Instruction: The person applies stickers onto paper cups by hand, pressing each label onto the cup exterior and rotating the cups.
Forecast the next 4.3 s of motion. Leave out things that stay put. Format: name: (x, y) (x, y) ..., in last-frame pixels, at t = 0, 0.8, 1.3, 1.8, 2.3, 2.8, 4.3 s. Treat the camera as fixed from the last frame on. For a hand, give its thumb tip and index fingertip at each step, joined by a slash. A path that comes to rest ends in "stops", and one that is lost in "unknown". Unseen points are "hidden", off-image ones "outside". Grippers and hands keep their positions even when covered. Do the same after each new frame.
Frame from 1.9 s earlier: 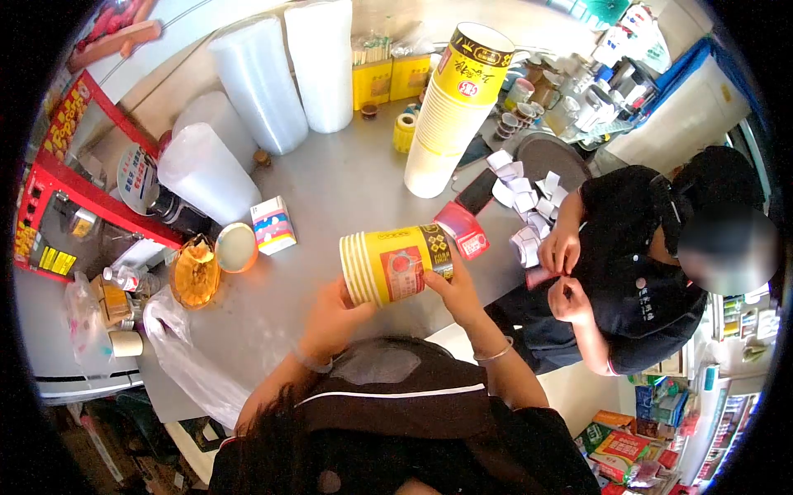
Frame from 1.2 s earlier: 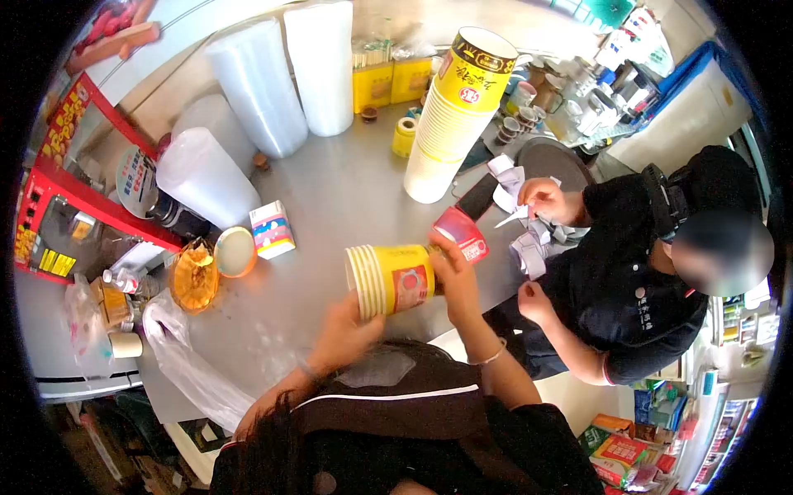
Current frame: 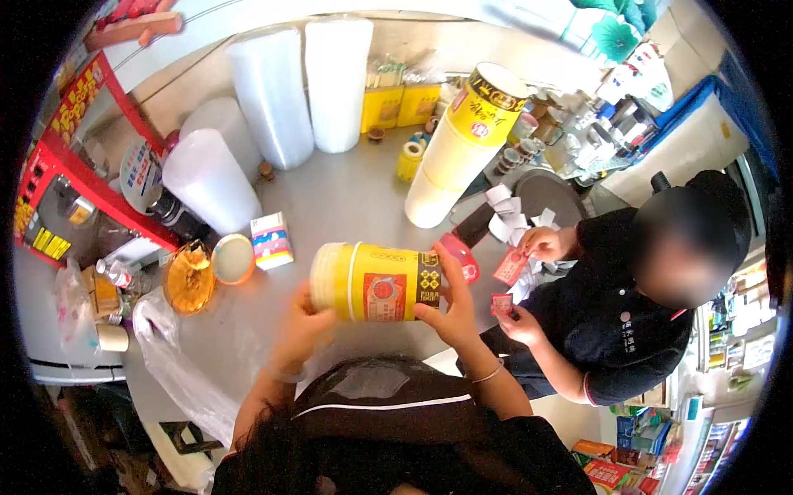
short stack of yellow paper cups: (341, 280) (343, 301) (377, 299) (370, 322) (361, 321) (375, 313) (344, 281)
yellow paper cup: (396, 285) (487, 105) (487, 105) (487, 105) (487, 105) (487, 105) hidden
yellow paper cup: hidden (354, 298) (388, 300) (385, 322) (376, 322) (392, 311) (489, 99)
red sticker label: hidden hidden (499, 291) (390, 322) (388, 312) (385, 303) (462, 93)
left hand: (335, 309)/(337, 281) (314, 301)/(326, 289) (363, 324)/(365, 308) (363, 350)/(366, 332) (369, 352)/(372, 337) (353, 328)/(366, 314) (313, 288)/(324, 276)
right hand: (409, 309)/(438, 247) (530, 150)/(569, 135) (508, 281)/(500, 284) (392, 315)/(396, 313) (379, 331)/(380, 298) (420, 313)/(451, 276) (516, 183)/(537, 166)

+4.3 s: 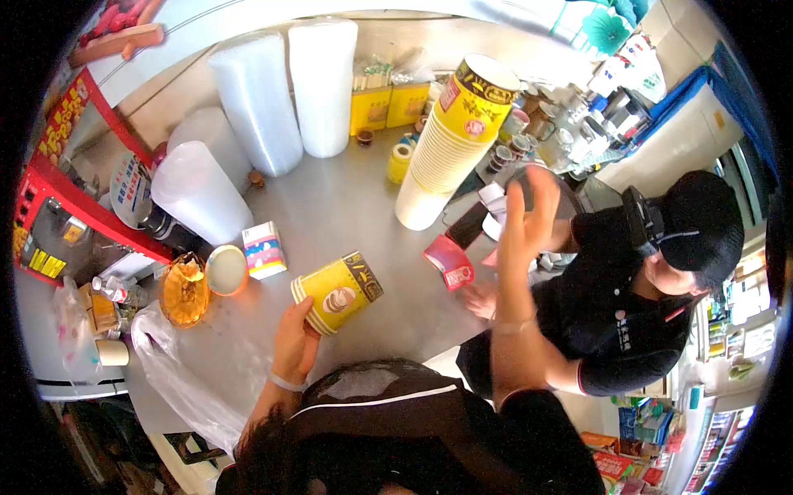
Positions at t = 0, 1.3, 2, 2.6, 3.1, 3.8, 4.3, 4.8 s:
short stack of yellow paper cups: (337, 292) (364, 319) (367, 331) (369, 323) (369, 322) (376, 311) (320, 287) (346, 296)
yellow paper cup: (343, 290) (371, 311) (382, 325) (381, 319) (382, 318) (399, 308) (496, 75) (482, 93)
yellow paper cup: hidden hidden hidden hidden hidden hidden (323, 284) (351, 295)
red sticker label: hidden (446, 320) (388, 332) (380, 321) (379, 321) (396, 312) (483, 72) (459, 96)
left hand: (307, 300)/(317, 288) (372, 349)/(370, 326) (378, 360)/(383, 341) (374, 356)/(381, 334) (357, 338)/(369, 329) (369, 337)/(377, 312) (287, 288)/(290, 268) (324, 306)/(329, 289)
right hand: (509, 188)/(530, 170) (458, 309)/(447, 305) (389, 326)/(396, 323) (391, 306)/(411, 277) (405, 325)/(404, 285) (420, 327)/(429, 276) (498, 53)/(516, 25) (524, 267)/(540, 273)

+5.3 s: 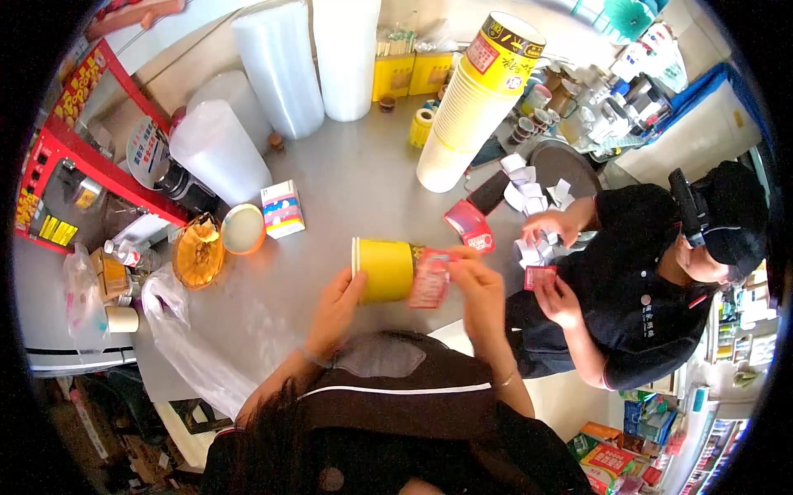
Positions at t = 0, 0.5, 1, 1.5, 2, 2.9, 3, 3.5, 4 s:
short stack of yellow paper cups: (385, 270) (384, 285) (377, 276) (400, 269) (367, 251) (342, 228) (337, 219) (362, 247) (386, 263)
yellow paper cup: (390, 270) (394, 285) (397, 277) (412, 268) (420, 249) (426, 82) (426, 49) stops
red sticker label: (429, 280) (399, 283) (403, 277) (406, 272) (411, 257) (403, 160) (401, 149) (396, 94) (396, 94)
red sticker label: hidden hidden hidden hidden hidden (535, 195) (535, 195) (529, 218) (429, 270)
left hand: (362, 276)/(374, 267) (390, 300)/(388, 272) (399, 304)/(395, 273) (379, 290)/(387, 263) (362, 260)/(365, 242) (316, 226)/(321, 214) (313, 221)/(316, 206) (335, 249)/(345, 235) (358, 259)/(372, 252)
right hand: (450, 268)/(443, 266) (410, 270)/(413, 268) (383, 303)/(379, 265) (431, 284)/(435, 233) (433, 268)/(449, 220) outside outside (547, 213)/(551, 224) (445, 253)/(444, 256)

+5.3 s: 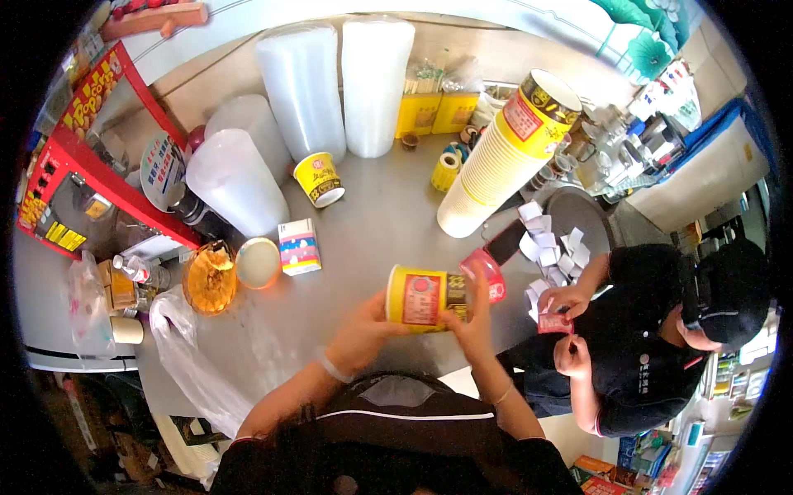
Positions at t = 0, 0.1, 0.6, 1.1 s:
short stack of yellow paper cups: (426, 299) (433, 286) (551, 85) (565, 86)
yellow paper cup: (320, 179) (320, 179) (313, 196) (510, 130)
red sticker label: (421, 299) (430, 290) (537, 89) (544, 91)
left hand: (407, 328)/(417, 296) (403, 309)/(417, 286) (315, 164)/(298, 150) (439, 122)/(452, 115)
right hand: (440, 309)/(472, 268) (443, 307)/(460, 264) (553, 93)/(571, 44) (484, 219)/(526, 129)

